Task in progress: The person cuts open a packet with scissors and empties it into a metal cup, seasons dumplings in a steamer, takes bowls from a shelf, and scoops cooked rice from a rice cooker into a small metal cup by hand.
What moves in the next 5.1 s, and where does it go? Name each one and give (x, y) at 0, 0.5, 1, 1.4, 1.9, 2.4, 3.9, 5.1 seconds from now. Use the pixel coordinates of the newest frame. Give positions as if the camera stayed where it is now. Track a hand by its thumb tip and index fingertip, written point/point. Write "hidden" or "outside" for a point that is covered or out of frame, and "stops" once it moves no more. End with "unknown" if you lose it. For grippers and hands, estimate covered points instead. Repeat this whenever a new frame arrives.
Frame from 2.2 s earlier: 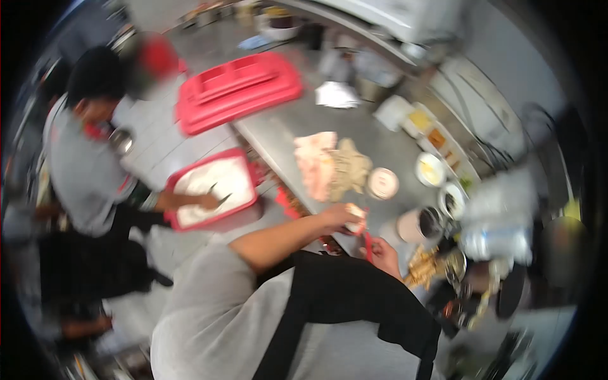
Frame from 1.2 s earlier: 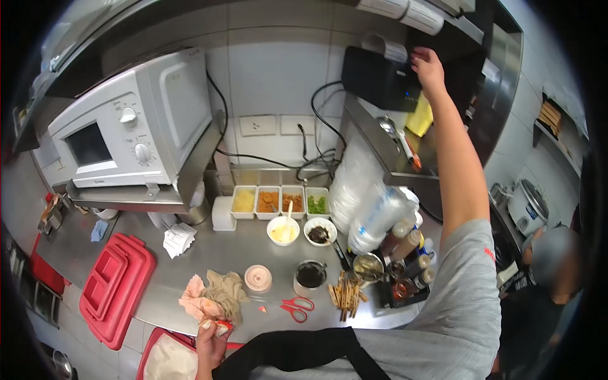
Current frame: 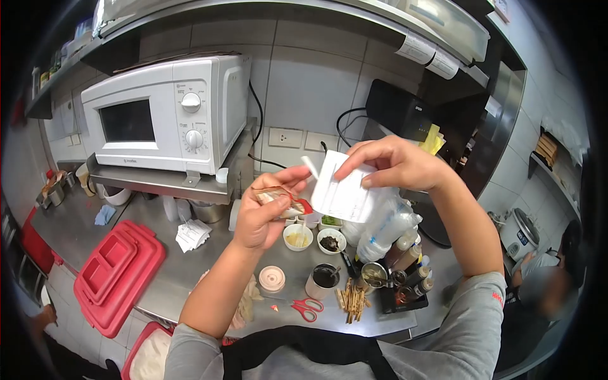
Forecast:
small red and cream packet: (284, 202) (244, 214) (255, 210) (214, 263) (202, 306) (245, 240) outside hidden
white paper order ticket: (344, 190) (327, 173) (327, 124) (369, 43) (370, 28) (388, 65) hidden hidden
curled white paper order ticket: (312, 169) (294, 202) (285, 184) (222, 229) (204, 272) (242, 214) outside hidden
left hand: (288, 199)/(283, 194) (245, 216)/(243, 216) (260, 208)/(252, 206) (212, 257)/(204, 256) (201, 301)/(192, 298) (237, 239)/(235, 231) outside unknown
right hand: (370, 188)/(341, 175) (357, 166)/(319, 172) (359, 110)/(346, 112) (376, 49)/(378, 38) (382, 33)/(382, 22) (293, 230)/(291, 211) outside unknown

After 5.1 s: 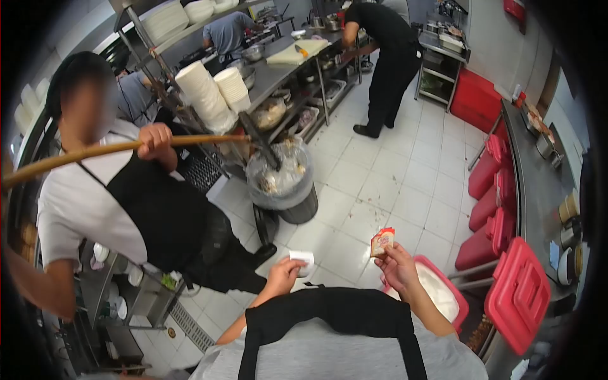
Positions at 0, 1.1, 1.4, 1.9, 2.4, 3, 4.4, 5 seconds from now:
small red and cream packet: (382, 243) (365, 56) (358, 33) (354, 18) (351, 17) (350, 19) hidden (373, 120)
curled white paper order ticket: (301, 262) (283, 46) (301, 14) outside outside outside hidden hidden
left hand: (298, 268)/(304, 263) (279, 52)/(278, 49) (297, 17)/(295, 16) (302, 1)/outside outside outside unknown
right hand: (391, 247)/(386, 242) (368, 56)/(367, 56) (361, 33)/(360, 33) (355, 17)/(354, 18) stops

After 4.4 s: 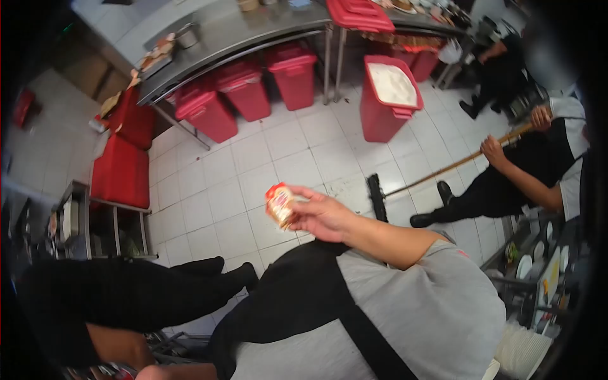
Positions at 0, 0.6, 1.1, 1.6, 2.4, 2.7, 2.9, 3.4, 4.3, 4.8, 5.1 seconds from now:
small red and cream packet: hidden (431, 119) (431, 66) (468, 55) (468, 32) (449, 9) (442, 2) stops

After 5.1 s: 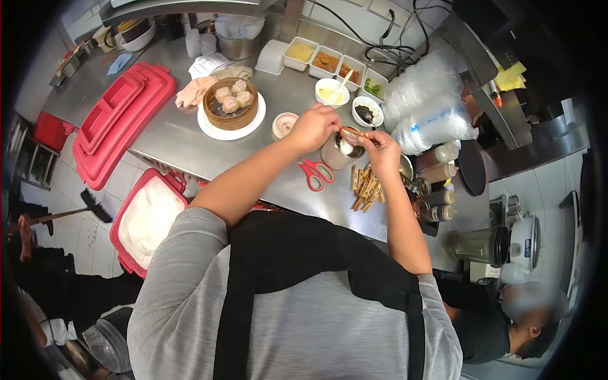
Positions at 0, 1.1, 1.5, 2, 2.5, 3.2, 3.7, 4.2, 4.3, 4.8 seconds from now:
left hand: (336, 129)/(336, 125) (340, 130)/(340, 125) (337, 129)/(336, 124) (338, 132)/(336, 127) (338, 133)/(337, 128) (345, 129)/(347, 127) (339, 128)/(335, 124) (339, 126)/(336, 123) (340, 126)/(338, 123) (344, 128)/(343, 124)
right hand: (362, 140)/(365, 135) (365, 140)/(367, 136) (357, 139)/(361, 130) (355, 138)/(359, 132) (356, 142)/(361, 135) (361, 144)/(366, 136) (350, 153)/(380, 129) (349, 152)/(371, 131) (349, 153)/(372, 129) (362, 143)/(366, 138)

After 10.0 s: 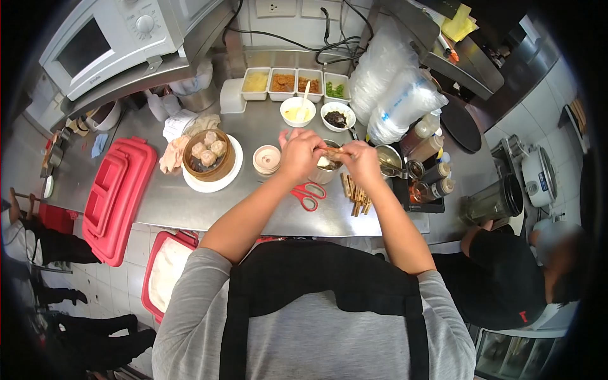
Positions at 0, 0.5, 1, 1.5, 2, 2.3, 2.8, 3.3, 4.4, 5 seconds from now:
small red and cream packet: (333, 153) (337, 153) (337, 151) (377, 137) (378, 256) hidden hidden hidden hidden hidden
squeeze bottle of brown seasoning: (420, 132) (420, 132) (420, 132) (420, 132) (420, 132) (420, 132) (420, 132) (420, 132) (261, 119) (239, 125)
bamboo steamer with dumplings: (209, 155) (209, 155) (209, 155) (209, 155) (209, 155) (209, 155) (209, 155) (215, 161) (217, 165) (218, 168)
round white plate: (213, 163) (213, 163) (213, 163) (213, 163) (213, 163) (213, 163) (213, 163) (220, 169) (224, 173) (221, 174)
left hand: (321, 153)/(323, 148) (325, 155)/(324, 149) (323, 153)/(321, 149) (317, 152)/(305, 112) (303, 227)/(312, 216) (278, 237)/(282, 222) (191, 198)/(185, 192) (204, 196)/(196, 197) (205, 175)/(192, 176) (206, 181)/(193, 181)
right hand: (339, 155)/(342, 152) (342, 153)/(344, 148) (343, 154)/(343, 149) (386, 146)/(386, 143) (382, 257)/(380, 259) (351, 237)/(352, 233) (358, 256)/(357, 248) (428, 141)/(437, 133) (267, 134)/(255, 109) (232, 130)/(219, 127)

